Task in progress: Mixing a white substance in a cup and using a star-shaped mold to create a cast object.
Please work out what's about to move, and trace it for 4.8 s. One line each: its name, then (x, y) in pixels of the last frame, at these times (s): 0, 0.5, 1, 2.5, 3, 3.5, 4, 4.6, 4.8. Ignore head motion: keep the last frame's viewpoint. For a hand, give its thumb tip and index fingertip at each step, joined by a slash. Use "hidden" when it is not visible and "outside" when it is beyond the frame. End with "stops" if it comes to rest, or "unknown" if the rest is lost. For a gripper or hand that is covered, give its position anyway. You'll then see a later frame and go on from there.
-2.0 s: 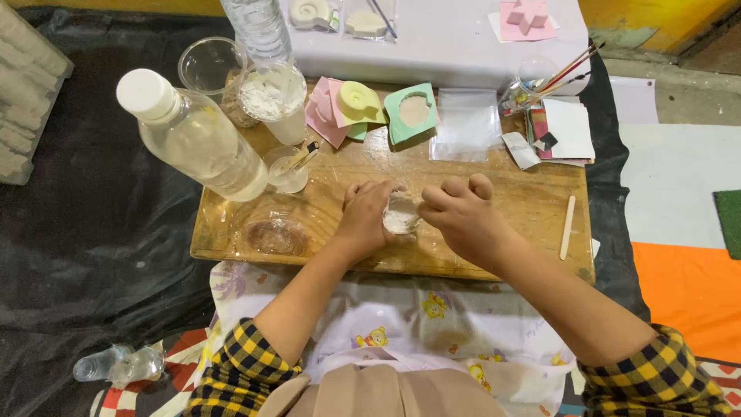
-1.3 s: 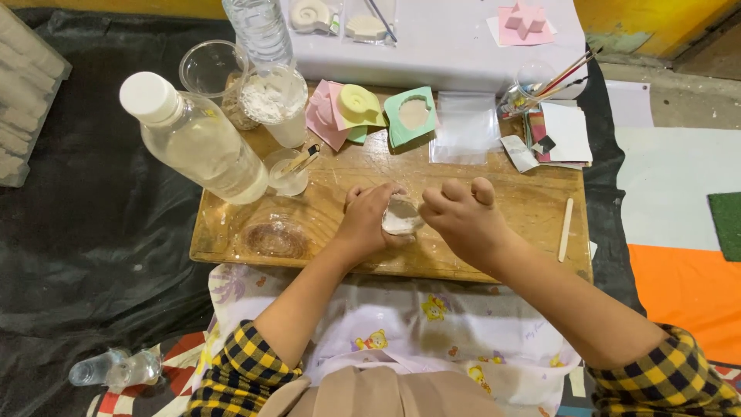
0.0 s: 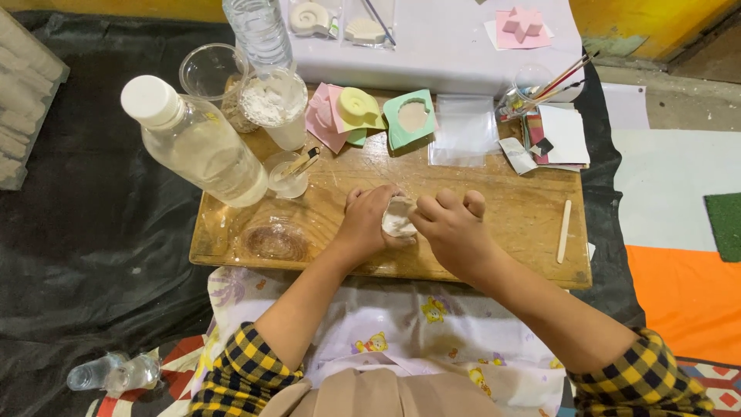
right hand: (433, 211)/(432, 224) (461, 203)/(444, 217) (428, 208)/(426, 223) (452, 213)/(443, 230) (434, 203)/(426, 217) (445, 217)/(440, 236) (456, 205)/(442, 218) (426, 211)/(430, 227) (435, 200)/(425, 216)

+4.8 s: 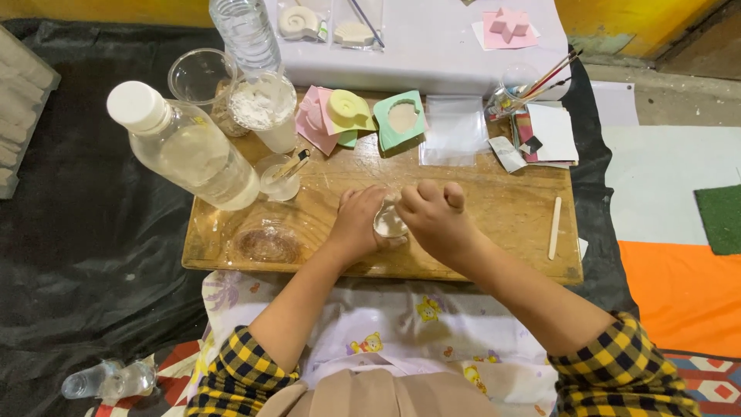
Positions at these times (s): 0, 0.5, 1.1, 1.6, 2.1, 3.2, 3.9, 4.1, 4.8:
small metal stirring spoon: (393, 207) (405, 228) (396, 208) (410, 224) (392, 213) (411, 206) (395, 207) (407, 210) (409, 213)
right hand: (424, 199)/(415, 216) (428, 231)/(430, 234) (398, 208)/(402, 207) (413, 223)/(417, 226) (394, 216)/(396, 215) (419, 207)/(418, 206) (400, 208)/(399, 205) (412, 212)/(412, 209) (413, 216)/(413, 216)

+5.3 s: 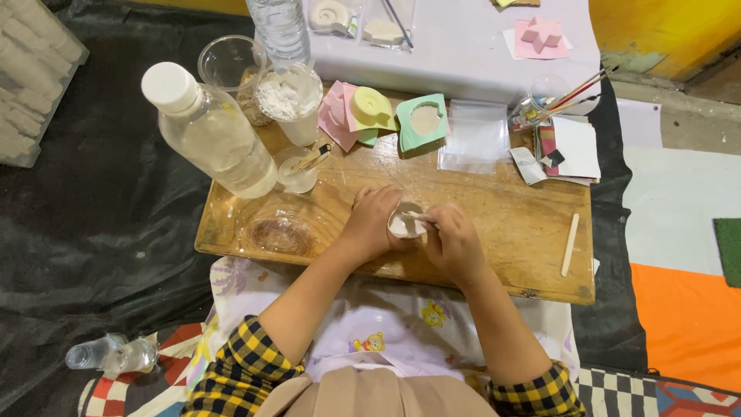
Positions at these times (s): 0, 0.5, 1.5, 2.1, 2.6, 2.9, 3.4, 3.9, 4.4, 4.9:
small metal stirring spoon: (420, 218) (424, 233) (416, 227) (425, 229) (423, 212) (420, 229) (431, 220) (418, 206) (409, 224) (418, 234)
right hand: (423, 222)/(420, 221) (425, 234)/(425, 234) (413, 234)/(413, 231) (427, 230)/(427, 228) (426, 212)/(427, 212) (418, 230)/(418, 231) (434, 221)/(436, 222) (422, 208)/(421, 205) (408, 225)/(410, 221) (420, 236)/(422, 238)

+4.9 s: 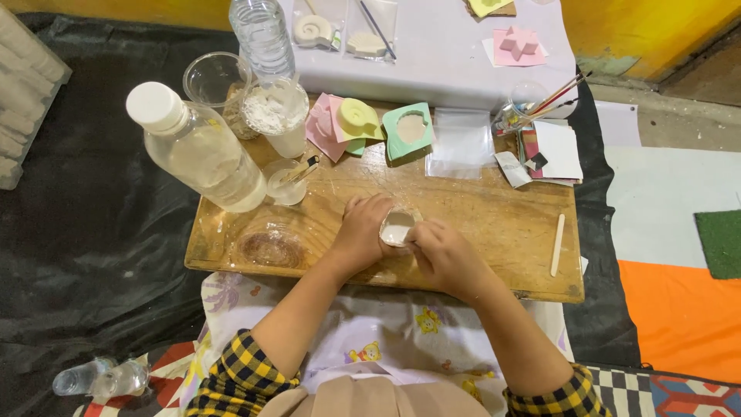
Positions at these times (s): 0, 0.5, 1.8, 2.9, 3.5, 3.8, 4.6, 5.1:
small metal stirring spoon: (409, 242) (407, 212) (417, 212) (412, 233) (410, 231) (416, 211) (409, 209) (409, 209)
clear plastic spoon: hidden hidden hidden hidden hidden hidden (283, 94) (266, 88)
right hand: (411, 243)/(413, 245) (411, 217)/(413, 216) (423, 210)/(423, 211) (409, 235)/(410, 235) (408, 234)/(408, 233) (414, 218)/(415, 213) (322, 117)/(328, 81) (274, 78)/(278, 85)

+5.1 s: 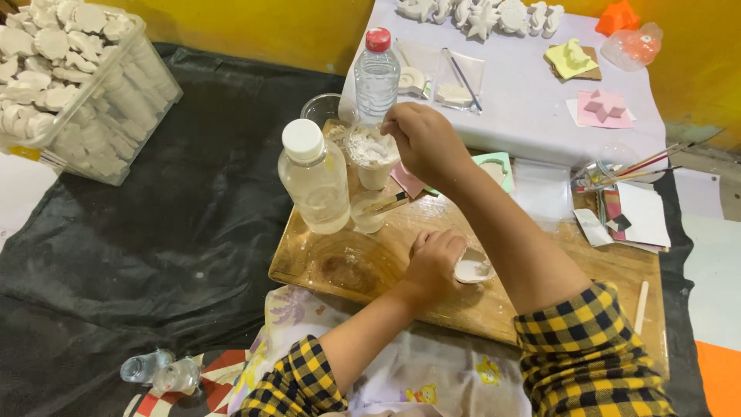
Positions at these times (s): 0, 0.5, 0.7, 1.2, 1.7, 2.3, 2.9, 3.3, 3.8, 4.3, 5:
small metal stirring spoon: (498, 255) (498, 255) (498, 255) (498, 255) (498, 255) (498, 255) (498, 255) (498, 255) (498, 255) (498, 255) (483, 261)
clear plastic spoon: (380, 131) (378, 136) (388, 131) (405, 131) (409, 129) (413, 130) (534, 225) (501, 276) (419, 135) (397, 133) (397, 133)
left hand: (483, 285)/(465, 251) (478, 284)/(465, 248) (474, 288)/(465, 250) (477, 292)/(464, 251) (479, 291)/(464, 250) (452, 280)/(466, 251) (485, 293)/(466, 247) stops
right hand: (387, 122)/(389, 129) (385, 125)/(392, 132) (404, 112)/(403, 123) (439, 104)/(424, 118) (453, 104)/(432, 117) (454, 107)/(435, 117) (579, 192)/(562, 203) (514, 276)/(512, 279) (457, 115)/(441, 128) (428, 144)/(442, 110) (499, 258)/(493, 261)

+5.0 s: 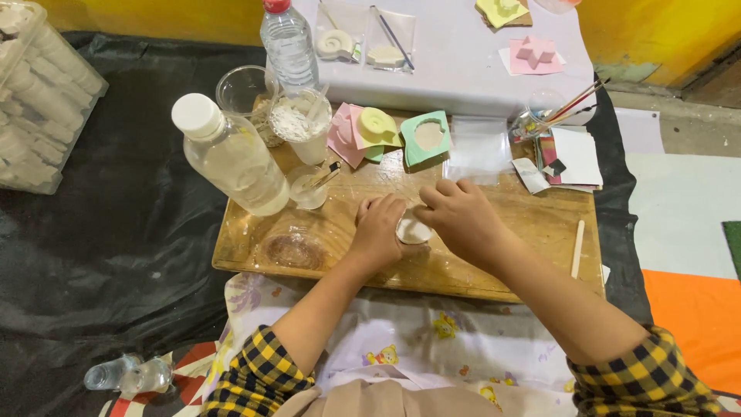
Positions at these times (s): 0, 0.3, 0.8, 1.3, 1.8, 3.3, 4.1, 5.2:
small metal stirring spoon: (416, 219) (427, 220) (413, 215) (410, 226) (428, 233) (414, 221) (436, 217) (419, 221)
right hand: (439, 215)/(432, 218) (455, 208)/(448, 217) (437, 206)/(431, 212) (429, 219)/(427, 229) (453, 225)/(450, 231) (443, 213)/(437, 224) (477, 202)/(468, 217) (454, 210)/(444, 223)

